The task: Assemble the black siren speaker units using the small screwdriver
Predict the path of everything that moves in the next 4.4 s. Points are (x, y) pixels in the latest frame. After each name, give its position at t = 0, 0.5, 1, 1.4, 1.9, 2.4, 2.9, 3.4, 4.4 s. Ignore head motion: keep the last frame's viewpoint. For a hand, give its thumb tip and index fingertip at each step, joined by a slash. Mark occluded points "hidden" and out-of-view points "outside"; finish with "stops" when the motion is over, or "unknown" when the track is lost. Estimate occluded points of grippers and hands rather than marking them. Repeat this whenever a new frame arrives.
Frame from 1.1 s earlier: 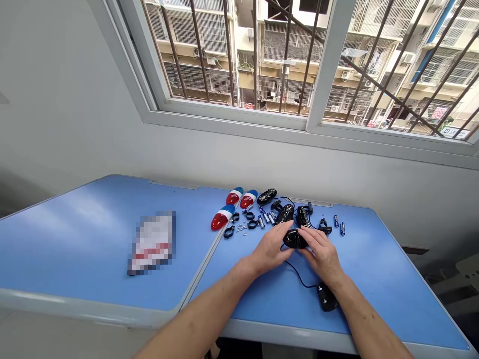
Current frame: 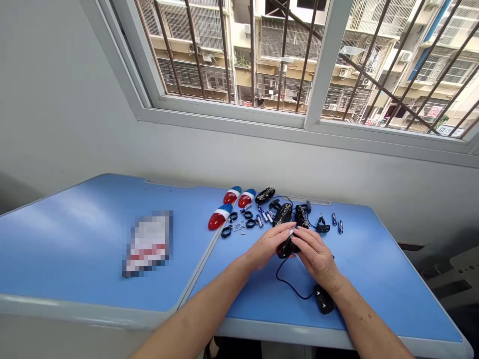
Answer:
black siren speaker unit: (287, 245) (289, 235) (293, 236) (294, 235) (294, 237) (293, 239) (292, 238) (295, 233) (290, 241)
red, white and blue siren cover: hidden (285, 229) (291, 233) (294, 234) (293, 235) (291, 234) (290, 233) (294, 227) (286, 232)
left hand: (292, 230)/(298, 222) (289, 228)/(291, 215) (294, 236)/(298, 219) (293, 238)/(301, 222) (292, 240)/(302, 226) (292, 237)/(299, 224) (292, 237)/(300, 224) (295, 238)/(303, 222) (291, 233)/(296, 219)
right hand: (301, 247)/(291, 236) (305, 236)/(308, 220) (297, 232)/(293, 226) (303, 228)/(298, 222) (305, 228)/(300, 229) (297, 235)/(290, 234) (297, 236)/(291, 232) stops

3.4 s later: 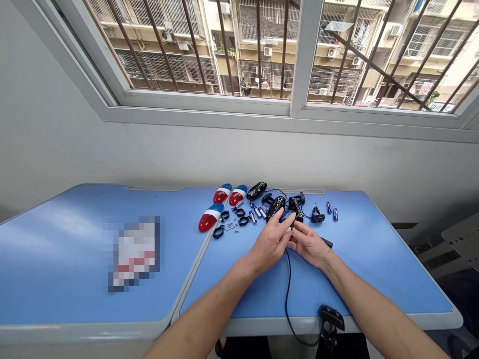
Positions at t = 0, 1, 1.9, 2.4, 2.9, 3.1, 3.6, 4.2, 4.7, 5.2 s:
black siren speaker unit: (288, 227) (283, 236) (286, 232) (284, 239) (284, 236) stops
red, white and blue siren cover: (286, 221) (280, 227) (283, 228) (281, 228) (275, 227) (272, 227) (268, 237) (201, 241) (206, 242) (207, 245)
left hand: (288, 232)/(296, 215) (284, 228)/(288, 213) (284, 230)/(288, 213) (285, 229)/(287, 212) (280, 225)/(282, 211) (277, 226)/(279, 210) (269, 243)/(271, 222) (202, 243)/(197, 229) (211, 245)/(203, 234) (214, 242)/(212, 225)

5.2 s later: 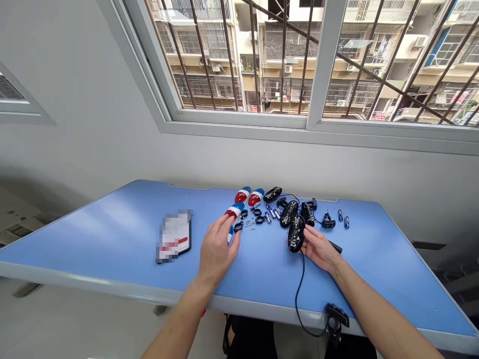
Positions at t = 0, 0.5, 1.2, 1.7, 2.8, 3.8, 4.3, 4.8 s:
black siren speaker unit: (296, 233) (299, 231) (295, 229) (290, 228) (271, 242) (254, 251) (276, 234) (285, 229)
left hand: (237, 232)/(236, 218) (305, 243)/(298, 217) (297, 240)/(299, 221) (290, 240)/(293, 220) (270, 254)/(271, 228) (253, 262)/(251, 238) (277, 245)/(282, 228) (287, 241)/(291, 224)
right hand: (303, 231)/(297, 226) (304, 231)/(297, 223) (301, 231)/(294, 224) (296, 241)/(292, 234) (298, 246)/(298, 252) unknown

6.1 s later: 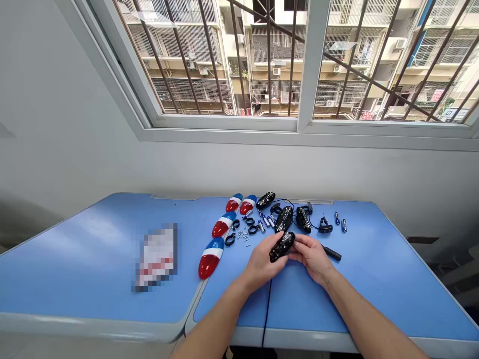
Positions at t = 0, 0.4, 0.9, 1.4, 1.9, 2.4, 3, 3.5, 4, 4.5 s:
black siren speaker unit: (282, 246) (276, 248) (272, 248) (272, 248) (265, 245) (264, 242) (279, 247) (284, 251) stops
left hand: (283, 256)/(288, 232) (279, 244)/(283, 230) (270, 240)/(285, 236) (272, 239)/(285, 237) (267, 235)/(275, 232) (262, 232)/(277, 234) (283, 259)/(280, 233) (285, 266)/(285, 232) (287, 267)/(286, 235) (286, 267)/(287, 236)

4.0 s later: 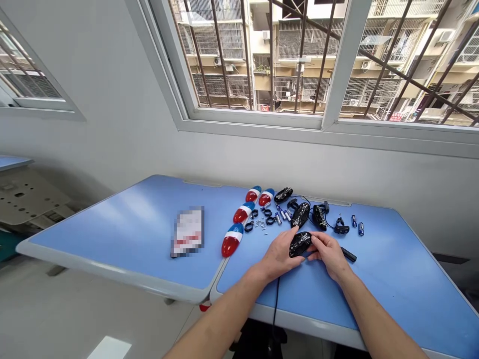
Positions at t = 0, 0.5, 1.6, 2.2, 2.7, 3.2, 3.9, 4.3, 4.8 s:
black siren speaker unit: (300, 243) (300, 244) (296, 238) (294, 244) (305, 239) (282, 222) (294, 242) (302, 233) (312, 213)
small black-handled screwdriver: (347, 254) (347, 254) (347, 254) (347, 254) (347, 254) (334, 243) (340, 247) (340, 249) (344, 253)
left hand: (301, 258)/(302, 228) (299, 258)/(303, 229) (299, 248)/(298, 233) (299, 238)/(301, 241) (314, 247)/(308, 238) (289, 230)/(284, 217) (301, 236)/(300, 241) (311, 243)/(302, 230) (323, 229)/(312, 206)
right hand: (308, 238)/(306, 235) (309, 237)/(307, 235) (310, 234)/(308, 235) (307, 238)/(306, 239) (303, 246)/(304, 249) (331, 240)/(326, 238) (340, 247)/(336, 245) (331, 248)/(329, 240) unknown

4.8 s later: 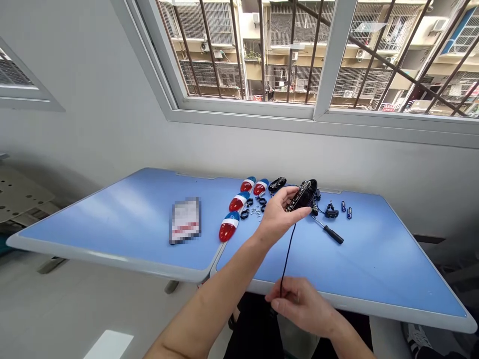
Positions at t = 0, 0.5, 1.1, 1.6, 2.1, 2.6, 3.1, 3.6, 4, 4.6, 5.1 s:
black siren speaker unit: (302, 196) (271, 219) (254, 240) (272, 226) (294, 225) (303, 221) stops
black wired siren button controller: hidden (361, 354) (325, 275) (311, 245) (318, 243) (318, 242) (317, 243) (315, 244) stops
left hand: (311, 210)/(302, 191) (280, 229)/(273, 209) (256, 248)/(251, 232) (274, 233)/(271, 222) (293, 233)/(291, 225) (307, 231)/(299, 219) (297, 235)/(295, 229) (299, 231)/(295, 227) (303, 230)/(296, 226) stops

